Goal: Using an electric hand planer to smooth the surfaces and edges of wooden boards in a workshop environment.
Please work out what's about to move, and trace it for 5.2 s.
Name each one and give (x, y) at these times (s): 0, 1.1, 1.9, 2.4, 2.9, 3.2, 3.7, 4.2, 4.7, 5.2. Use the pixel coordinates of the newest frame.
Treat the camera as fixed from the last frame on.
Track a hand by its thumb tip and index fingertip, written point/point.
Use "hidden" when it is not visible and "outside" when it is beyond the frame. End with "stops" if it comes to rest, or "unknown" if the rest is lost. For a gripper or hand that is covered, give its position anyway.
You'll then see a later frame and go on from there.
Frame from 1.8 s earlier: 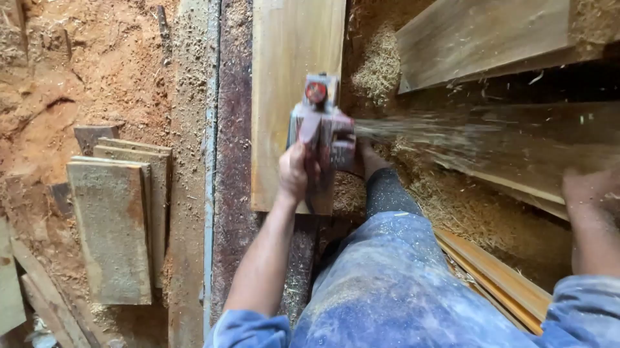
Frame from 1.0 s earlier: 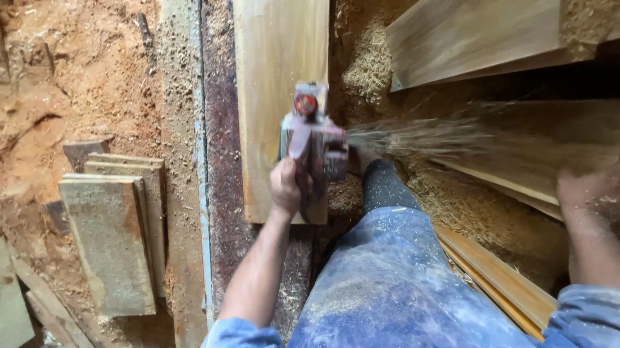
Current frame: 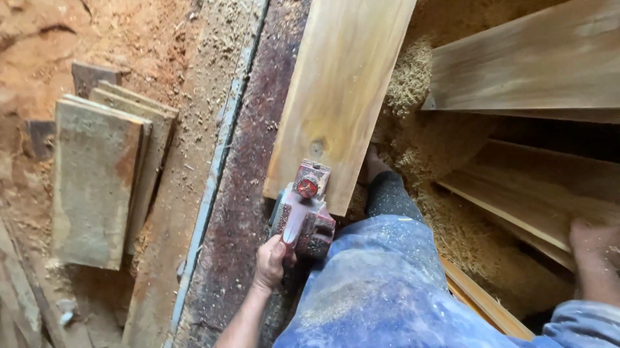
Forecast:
red electric hand planer: (304, 215) outside (370, 108) (377, 66) (337, 195) (364, 114) outside (308, 212) (345, 88) outside
left hand: (281, 243)/(292, 255) outside/(384, 1) (353, 110)/(353, 133) (365, 63)/(372, 90) (321, 216)/(326, 232) (347, 121)/(350, 141) outside (287, 239)/(297, 250) (328, 90)/(333, 113) outside
right hand: (576, 217)/(609, 223) (578, 215)/outside (577, 220)/outside (582, 217)/outside (578, 224)/outside unknown

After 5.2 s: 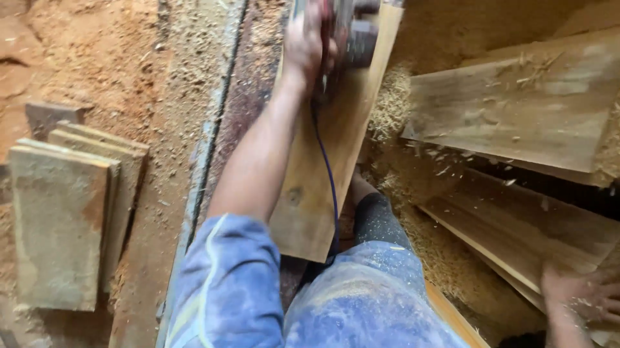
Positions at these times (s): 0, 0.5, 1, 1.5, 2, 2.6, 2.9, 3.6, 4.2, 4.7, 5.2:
red electric hand planer: (334, 29) (237, 264) (201, 286) (177, 276) (177, 276) (177, 276) (177, 276) (203, 285) (266, 281) (308, 238) (360, 90)
pale wooden board with a knot: (327, 130) (327, 130) (296, 181) (300, 233) (282, 228) (317, 178) (309, 171) (310, 142) (315, 141) stops
left hand: (309, 8)/(322, 36) (207, 290)/(226, 301) (177, 315)/(203, 317) (199, 297)/(173, 274) (286, 238)/(279, 229) (300, 189)/(286, 187) (275, 175)/(269, 168) (199, 324)/(197, 314) (262, 326)/(258, 302) (305, 280)/(298, 274) (358, 115)/(353, 101)
right hand: (547, 258)/outside (357, 226)/(366, 215) (307, 272)/(329, 257) (375, 320)/(384, 318) (389, 284)/(398, 282) (339, 220)/(333, 221) (340, 211)/(339, 216) (338, 194)/(335, 206) (503, 259)/(531, 259) (535, 261)/(563, 267) (539, 267)/(590, 270)

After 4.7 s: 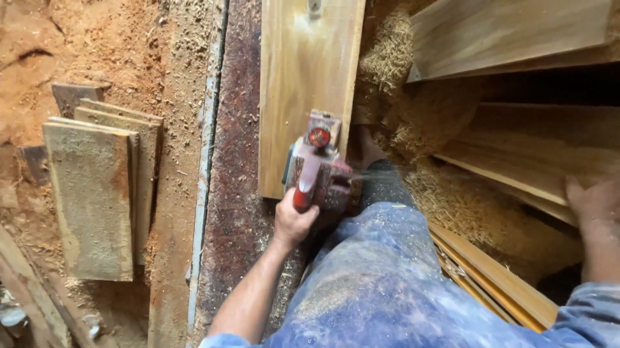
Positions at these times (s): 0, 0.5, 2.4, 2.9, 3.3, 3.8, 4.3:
red electric hand planer: (315, 169) outside (299, 216) (308, 84) outside (262, 193) (259, 114)
left hand: (315, 207)/(307, 203) (346, 18)/(340, 9) (301, 251)/(293, 250) (309, 119)/(304, 113) outside (242, 219)/(260, 231) (235, 132)/(254, 149)
right hand: (567, 178)/(601, 182) (570, 178)/outside unknown

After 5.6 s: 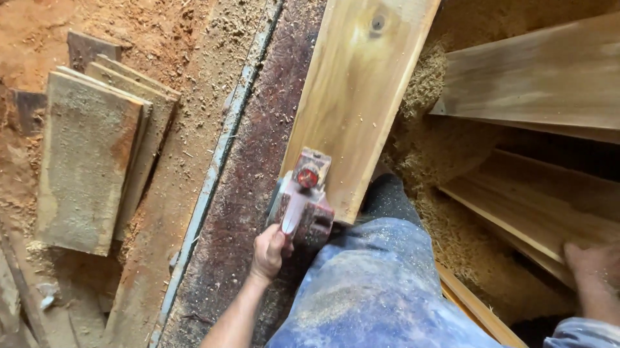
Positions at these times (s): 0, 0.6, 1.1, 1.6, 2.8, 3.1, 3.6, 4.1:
red electric hand planer: (302, 205) outside (392, 15) (325, 195) outside (392, 82) (334, 237) (405, 81)
left hand: (279, 231)/(289, 241) outside outside/(387, 20) (303, 216)/(307, 231) outside (376, 95)/(378, 84) (316, 263)/(319, 273) (385, 92)/(387, 78)

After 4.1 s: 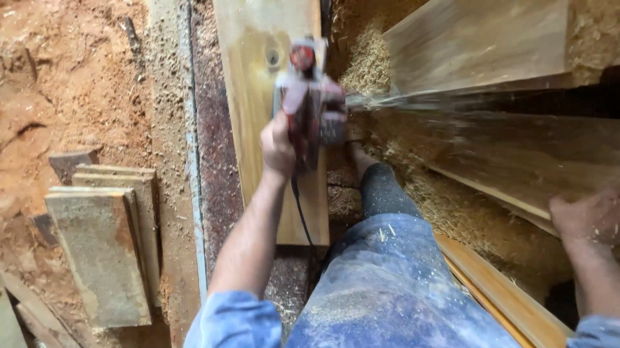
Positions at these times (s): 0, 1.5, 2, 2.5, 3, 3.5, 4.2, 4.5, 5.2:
red electric hand planer: (306, 108) (269, 25) (253, 199) (242, 178) (223, 19) (242, 259) (209, 43) (169, 40) (227, 297)
pale wooden board with a knot: (271, 111) (271, 111) (271, 111) (271, 111) (271, 111) (281, 133) (274, 116) (270, 125) (256, 192)
left hand: (293, 126)/(286, 113) (239, 15)/(263, 39) (240, 219)/(258, 235) (226, 199)/(247, 213) (181, 9)/(216, 26) (232, 292)/(252, 299) (186, 39)/(214, 66) (136, 33)/(178, 52) (219, 315)/(238, 316)
right hand: (554, 198)/outside (558, 200)/outside (561, 201)/outside (557, 208)/outside (556, 202)/outside (325, 181)/(341, 180) (323, 186)/(338, 187) (320, 189)/(339, 187) (343, 241)/(346, 243)

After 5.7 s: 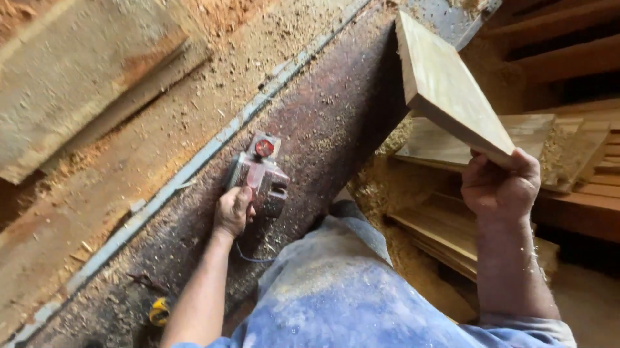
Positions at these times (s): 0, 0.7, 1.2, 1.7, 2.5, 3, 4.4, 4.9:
red electric hand planer: (258, 180) (256, 175) (259, 179) (261, 179) (268, 175) (305, 168) (375, 96) (449, 3)
pale wooden board with a knot: (448, 87) (444, 88) (411, 103) (389, 119) (371, 133) (371, 126) (385, 108) (399, 94)
left hand: (246, 188)/(252, 201) (243, 188)/(247, 203) (238, 185)/(247, 204) (238, 185)/(248, 204) (244, 182)/(254, 203) (292, 180)/(292, 200) (368, 95)/(359, 117) outside/(443, 8)
right hand: (511, 150)/(499, 132) (512, 151)/(491, 138) (391, 190)/(386, 191) (359, 207)/(353, 209) (370, 178)/(362, 185) (370, 169)/(363, 180) (371, 163)/(372, 169) (376, 165)/(373, 171)

